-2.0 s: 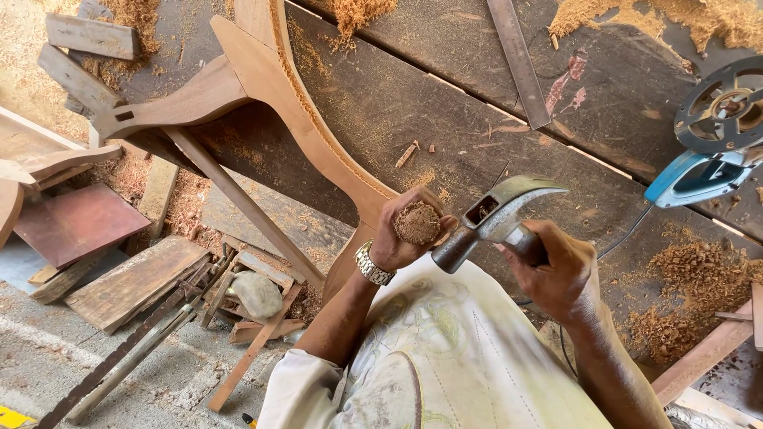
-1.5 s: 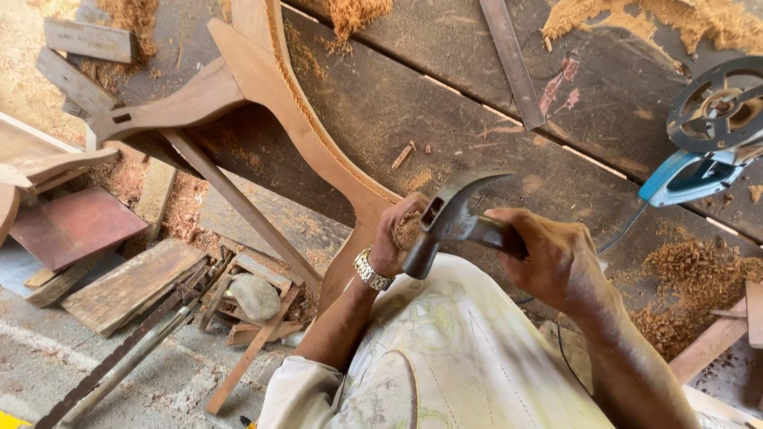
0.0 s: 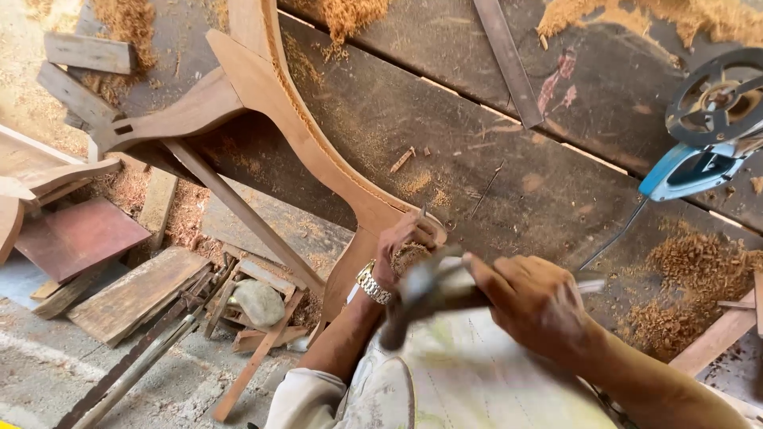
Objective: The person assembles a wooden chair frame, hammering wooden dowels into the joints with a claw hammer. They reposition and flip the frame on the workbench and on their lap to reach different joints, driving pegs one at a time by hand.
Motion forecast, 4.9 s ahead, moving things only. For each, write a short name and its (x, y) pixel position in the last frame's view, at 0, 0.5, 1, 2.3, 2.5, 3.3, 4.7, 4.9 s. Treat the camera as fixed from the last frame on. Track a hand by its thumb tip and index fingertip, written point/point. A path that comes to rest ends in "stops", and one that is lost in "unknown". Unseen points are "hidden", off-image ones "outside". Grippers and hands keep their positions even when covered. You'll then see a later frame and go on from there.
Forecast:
claw hammer: (447, 290) (510, 222) (537, 174) (530, 150) (529, 125) (495, 104) (503, 106) (488, 113)
wood-handled chisel: (411, 254) (364, 209) (385, 148) (437, 130) (443, 133) (448, 139) (449, 149) (445, 154)
left hand: (446, 247)/(435, 240) (397, 191)/(388, 186) (409, 129)/(402, 129) (471, 111)/(458, 116) (478, 117)/(466, 116) (486, 129)/(476, 117) (481, 148)/(472, 140) (480, 149)/(470, 143)
right hand: (492, 284)/(474, 256) (530, 238)/(528, 211) (528, 200)/(549, 173) (521, 179)/(541, 152) (524, 159)/(539, 128) (525, 122)/(524, 91) (520, 136)/(510, 105) (511, 129)/(497, 101)

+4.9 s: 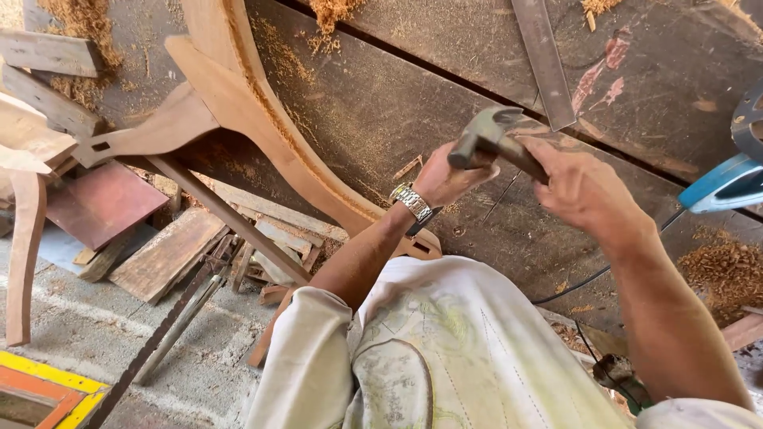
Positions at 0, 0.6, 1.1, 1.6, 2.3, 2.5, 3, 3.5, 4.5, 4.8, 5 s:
claw hammer: (507, 145) (545, 166) (529, 250) (557, 270) (576, 271) (573, 272) (567, 267) (564, 269) (560, 268) stops
wood-handled chisel: (455, 173) (382, 201) (351, 266) (382, 292) (392, 283) (392, 284) (388, 281) (386, 276) (365, 261) (362, 248) (361, 251)
left hand: (495, 173)/(485, 159) (403, 208)/(404, 177) (390, 270)/(359, 255) (425, 299)/(401, 278) (432, 289)/(410, 268) (432, 290)/(409, 268) (428, 288)/(407, 265) (426, 282)/(403, 261) (403, 266)/(384, 248) (399, 254)/(379, 237) (398, 257)/(379, 238)
right hand: (532, 169)/(519, 132) (529, 206)/(546, 200) (508, 274)/(530, 274) (542, 289)/(567, 288) (556, 290)/(578, 285) (555, 291)/(575, 288) (551, 287)/(575, 287) (548, 289)/(567, 285) (546, 290)/(564, 285) stops

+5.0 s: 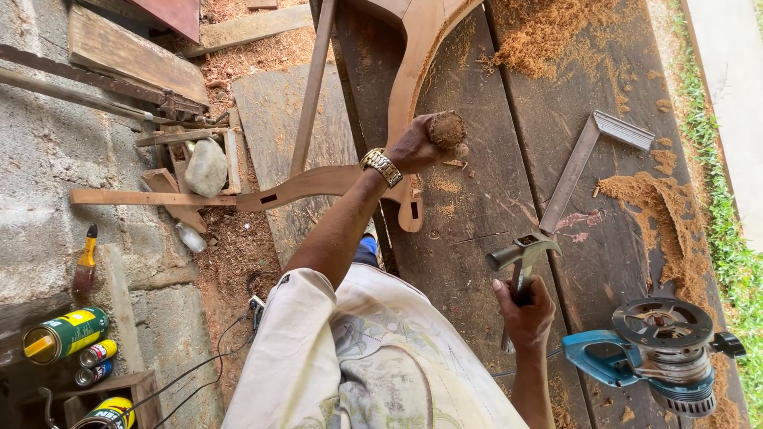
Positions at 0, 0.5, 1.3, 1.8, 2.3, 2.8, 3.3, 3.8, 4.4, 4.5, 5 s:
claw hammer: (522, 269) (519, 268) (516, 262) (519, 236) (520, 186) (481, 158) (480, 157) (476, 157) (479, 161) (484, 159) (477, 160)
left hand: (468, 153)/(455, 141) (465, 151)/(454, 139) (466, 151)/(458, 136) (464, 155)/(458, 139) (463, 154)/(458, 140) (460, 163)/(456, 142) stops
right hand: (497, 283)/(510, 287) (495, 283)/(507, 285) (491, 277)/(505, 280) (493, 250)/(511, 254) (494, 208)/(519, 207) (473, 192)/(494, 182) (490, 188)/(498, 176) (489, 181)/(501, 172) (489, 190)/(499, 179) (489, 193)/(501, 183) (487, 197)/(500, 186)

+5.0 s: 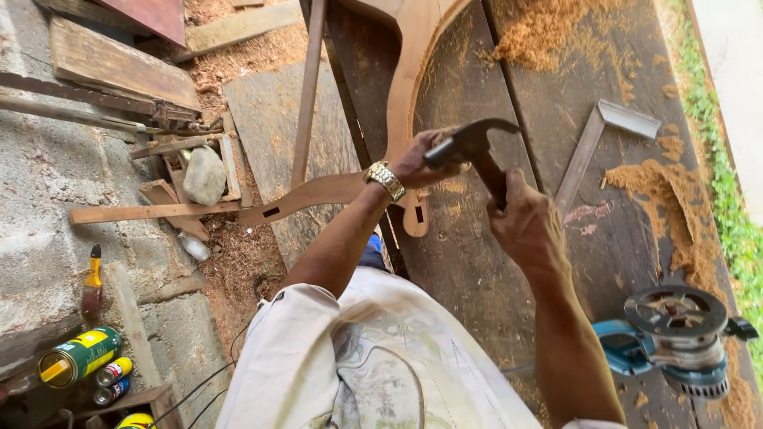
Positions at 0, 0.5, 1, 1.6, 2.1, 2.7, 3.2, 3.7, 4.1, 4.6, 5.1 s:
claw hammer: (484, 164) (484, 169) (481, 167) (490, 173) (522, 175) (529, 172) (504, 162) (523, 167) (520, 173) (485, 174) (502, 174)
wood-handled chisel: (440, 139) (440, 145) (439, 142) (441, 140) (451, 142) (450, 139) (447, 137) (453, 148) (455, 151) (443, 151) (439, 154)
right hand: (497, 201)/(509, 190) (496, 201)/(504, 192) (491, 207)/(502, 189) (501, 214)/(514, 193) (519, 206)/(537, 189) (521, 201)/(540, 183) (507, 189)/(519, 172) (516, 193)/(534, 175) (515, 198)/(532, 182) (501, 200)/(509, 187) (509, 199)/(518, 178)

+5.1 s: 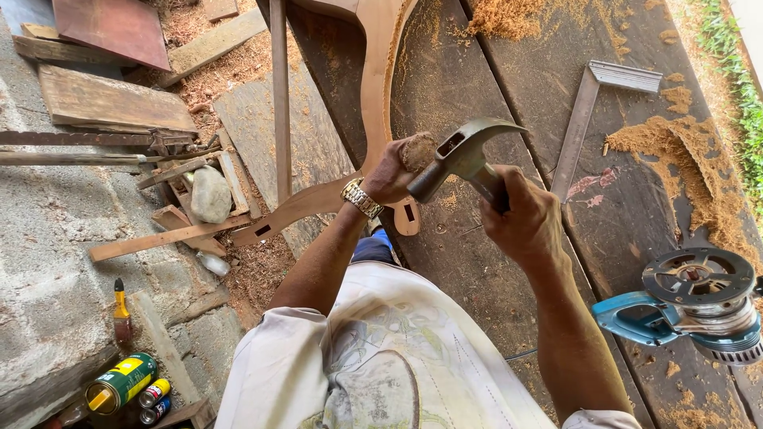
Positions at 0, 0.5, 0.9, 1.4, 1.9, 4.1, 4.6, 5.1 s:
claw hammer: (477, 170) (476, 169) (461, 172) (451, 173) (467, 167) hidden hidden (479, 347)
wood-handled chisel: (416, 154) (419, 152) (412, 153) (411, 154) (380, 128) (301, 132) (253, 86) (275, 144)
wooden chair frame: (376, 83) (376, 83) (376, 83) (376, 83) (376, 83) (376, 83) (441, 115) (428, 160)
left hand: (439, 172)/(442, 149) (446, 178)/(449, 154) (442, 181)/(443, 154) (438, 185)/(444, 156) (423, 125)/(415, 126) (353, 127)/(363, 125) (310, 94)/(312, 68) (284, 159)/(282, 149)
right hand: (489, 194)/(493, 173) (490, 193)/(492, 173) (478, 195)/(482, 174) (477, 200)/(480, 189) (475, 194)/(482, 179) unknown

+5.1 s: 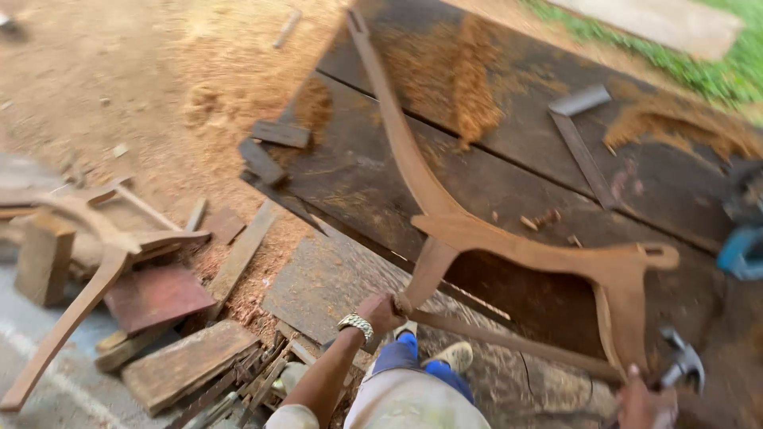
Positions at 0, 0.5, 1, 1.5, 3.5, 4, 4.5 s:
claw hammer: (674, 369) (689, 397) outside (473, 415) hidden hidden (324, 340)
wood-handled chisel: (387, 310) (437, 331) (430, 244) (426, 176) (523, 220) (517, 215) (519, 213)
wooden chair frame: (501, 243) (561, 265) (582, 270) (550, 254) (566, 273) (573, 276) (585, 271)
left hand: (404, 317)/(393, 310) (449, 348)/(440, 337) (469, 261)/(475, 242) (456, 208)/(477, 194) (493, 264)/(563, 276) (488, 266)/(559, 275) (505, 272)/(563, 278)
right hand: (633, 371)/(661, 391) (661, 389)/(703, 401) outside (467, 394)/(468, 404) unknown

